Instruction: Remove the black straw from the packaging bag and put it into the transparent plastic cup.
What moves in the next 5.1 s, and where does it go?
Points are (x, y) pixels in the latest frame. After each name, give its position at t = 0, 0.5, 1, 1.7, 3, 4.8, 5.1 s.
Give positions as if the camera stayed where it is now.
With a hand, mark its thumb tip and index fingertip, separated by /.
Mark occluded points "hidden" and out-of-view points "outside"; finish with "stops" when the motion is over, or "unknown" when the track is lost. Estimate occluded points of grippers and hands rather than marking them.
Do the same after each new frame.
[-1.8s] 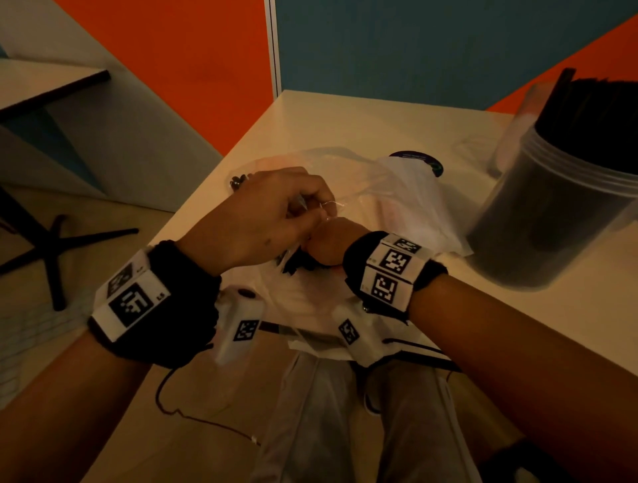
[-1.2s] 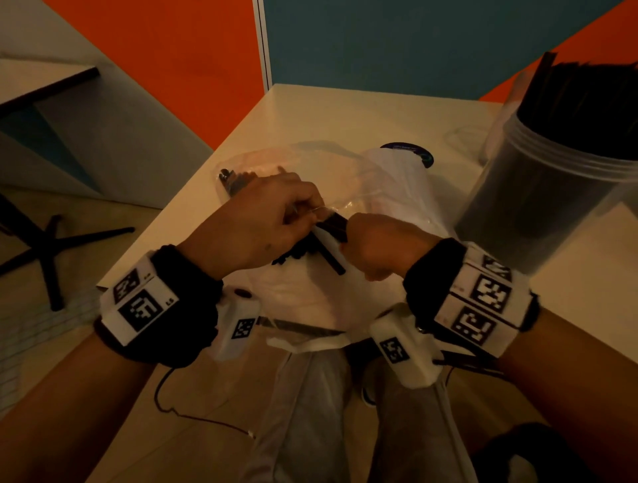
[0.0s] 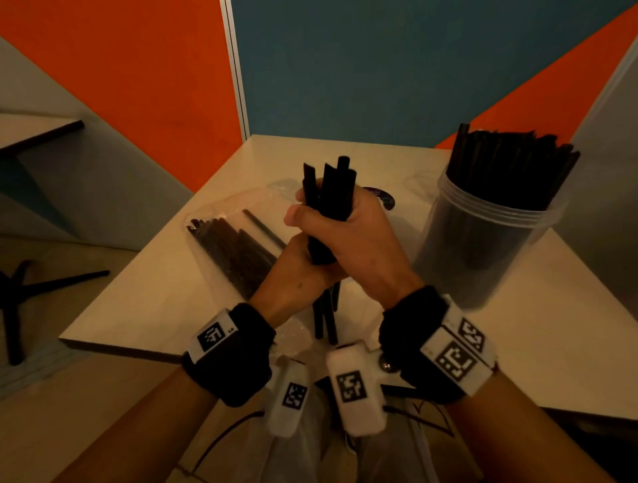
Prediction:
first bunch of black straws: (326, 244) (335, 245) (428, 193) (595, 98) hidden hidden hidden
clear plastic packaging bag: (257, 249) (257, 249) (257, 249) (257, 249) (257, 249) (286, 248) (281, 252)
left hand: (363, 252)/(371, 226) (365, 276)/(363, 261) unknown
right hand: (291, 211)/(296, 195) (306, 205)/(311, 216) unknown

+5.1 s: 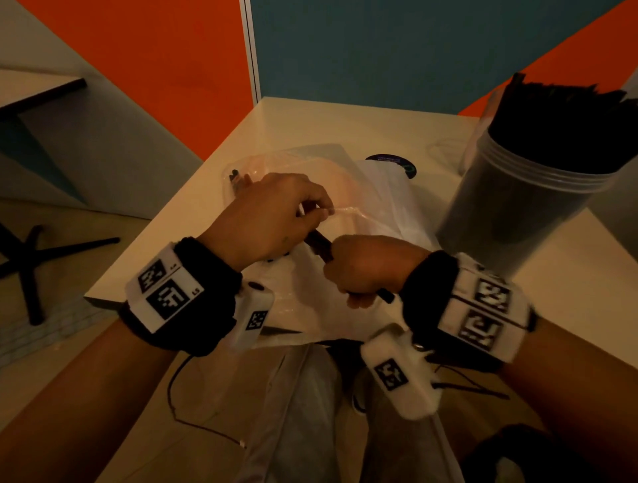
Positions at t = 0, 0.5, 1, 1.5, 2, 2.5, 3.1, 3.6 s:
second bunch of black straws: (323, 247) (368, 253) (330, 182) (326, 188) (426, 121) (529, 93) (636, 64) hidden
clear plastic packaging bag: (299, 219) (278, 195) stops
left hand: (329, 207)/(336, 208) (366, 261)/(377, 252) (363, 177)/(369, 181) (356, 203)/(363, 187) (418, 180)/(406, 162) unknown
right hand: (332, 279)/(333, 290) (360, 211)/(354, 262) (305, 149)/(308, 115) (294, 145)/(299, 128) (411, 33)/(408, 67) unknown

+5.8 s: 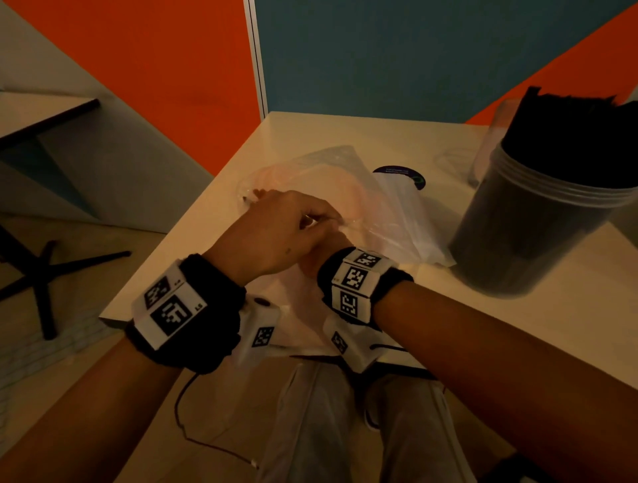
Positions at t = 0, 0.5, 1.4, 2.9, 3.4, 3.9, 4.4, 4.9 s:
third bunch of black straws: hidden (303, 240) (429, 274) (528, 190) outside outside outside hidden
clear plastic packaging bag: (309, 214) (299, 216) (294, 206) stops
left hand: (335, 222)/(346, 220) (309, 226)/(325, 223) (299, 294)/(319, 222) (562, 253)/(544, 209) (580, 189)/(565, 164) (555, 172)/(544, 173) (576, 164)/(558, 156) (635, 152)/(554, 55)
right hand: (296, 238)/(297, 222) (303, 256)/(306, 245) (482, 282)/(496, 292) (540, 119)/(541, 134) outside outside (630, 69)/outside outside

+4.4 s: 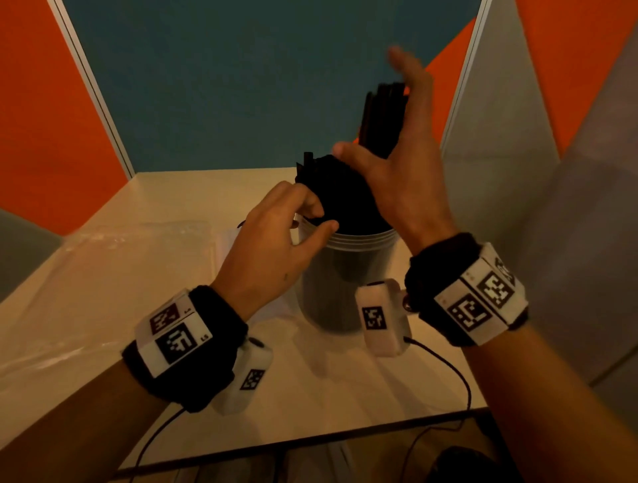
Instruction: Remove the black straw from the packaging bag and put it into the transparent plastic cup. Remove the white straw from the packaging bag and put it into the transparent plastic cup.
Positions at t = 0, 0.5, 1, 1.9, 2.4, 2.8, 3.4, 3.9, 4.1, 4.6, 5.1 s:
large transparent cup of black straws: (343, 276) (343, 276) (343, 276) (343, 276) (343, 276) (343, 276) (348, 272) (353, 271) (363, 271) (350, 261) (350, 261)
left hand: (334, 219)/(320, 214) (362, 208)/(302, 129) (362, 216)/(294, 128) (350, 180)/(302, 123) (359, 230)/(335, 146) (359, 211)/(335, 132) (344, 155)/(340, 136) (343, 202)/(325, 157) (330, 212)/(306, 161) (249, 335)/(255, 271) (177, 316)/(176, 287)
right hand: (340, 143)/(386, 66) (351, 124)/(358, 76) (344, 138)/(339, 97) (364, 176)/(394, 121) (359, 229)/(353, 174) (359, 216)/(367, 154) (359, 185)/(371, 140) unknown

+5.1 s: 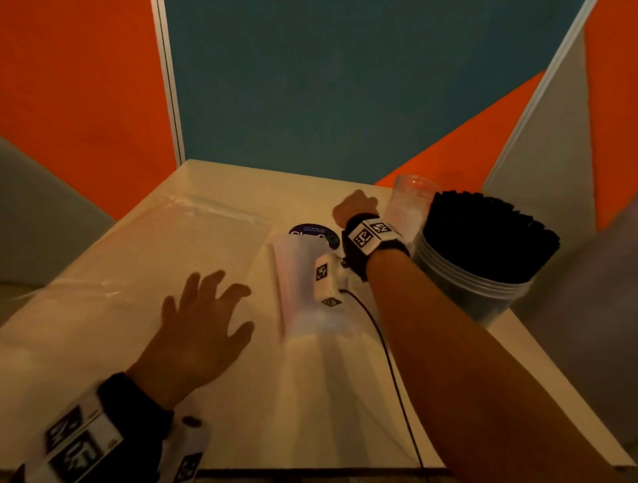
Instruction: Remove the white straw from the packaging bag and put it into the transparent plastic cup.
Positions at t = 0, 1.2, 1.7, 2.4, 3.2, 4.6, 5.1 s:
small empty transparent cup: (407, 209) (346, 204) (377, 252) (373, 286) stops
bag of white straws: (307, 285) (307, 285) (305, 275) (277, 289) (289, 292) (256, 324) (272, 343)
left hand: (256, 319)/(252, 288) (311, 344)/(324, 283) (297, 321)/(321, 291) (267, 297)/(266, 288) (219, 296)/(224, 282) (201, 226)/(211, 211) (227, 254)/(227, 257)
right hand: (346, 212)/(360, 204) (360, 192)/(357, 174) (381, 236)/(377, 219) (268, 313)/(290, 289) (290, 344)/(316, 296) (236, 322)/(236, 270) (218, 264)/(226, 260)

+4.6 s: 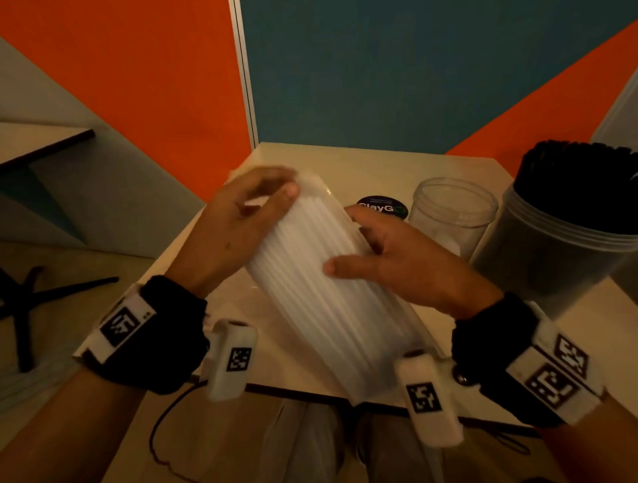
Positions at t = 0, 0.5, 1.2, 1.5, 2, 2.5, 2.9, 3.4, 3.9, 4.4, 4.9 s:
bag of white straws: (329, 284) (344, 303) (305, 259) (309, 260) (329, 284) (348, 311) (347, 300) (341, 302) (339, 297) (331, 297) (344, 287)
bunch of white straws: hidden hidden hidden hidden hidden hidden hidden hidden hidden (372, 267) (424, 166)
left hand: (291, 183)/(297, 171) (313, 205)/(313, 208) (209, 169)/(211, 182) (216, 178)/(220, 185) (258, 210)/(259, 207) (293, 284)/(301, 253) (291, 309)/(317, 267) (311, 311)/(323, 253) (306, 304)/(322, 249) (314, 288)/(314, 251) (291, 276)/(298, 260)
right hand: (321, 266)/(317, 225) (307, 212)/(312, 212) (412, 258)/(409, 262) (397, 251)/(388, 238) (362, 252)/(352, 251) (356, 297)/(357, 287) (374, 268)/(363, 271) (311, 296)/(312, 256) (319, 292)/(309, 251) (330, 273)/(323, 253) (395, 144)/(391, 137)

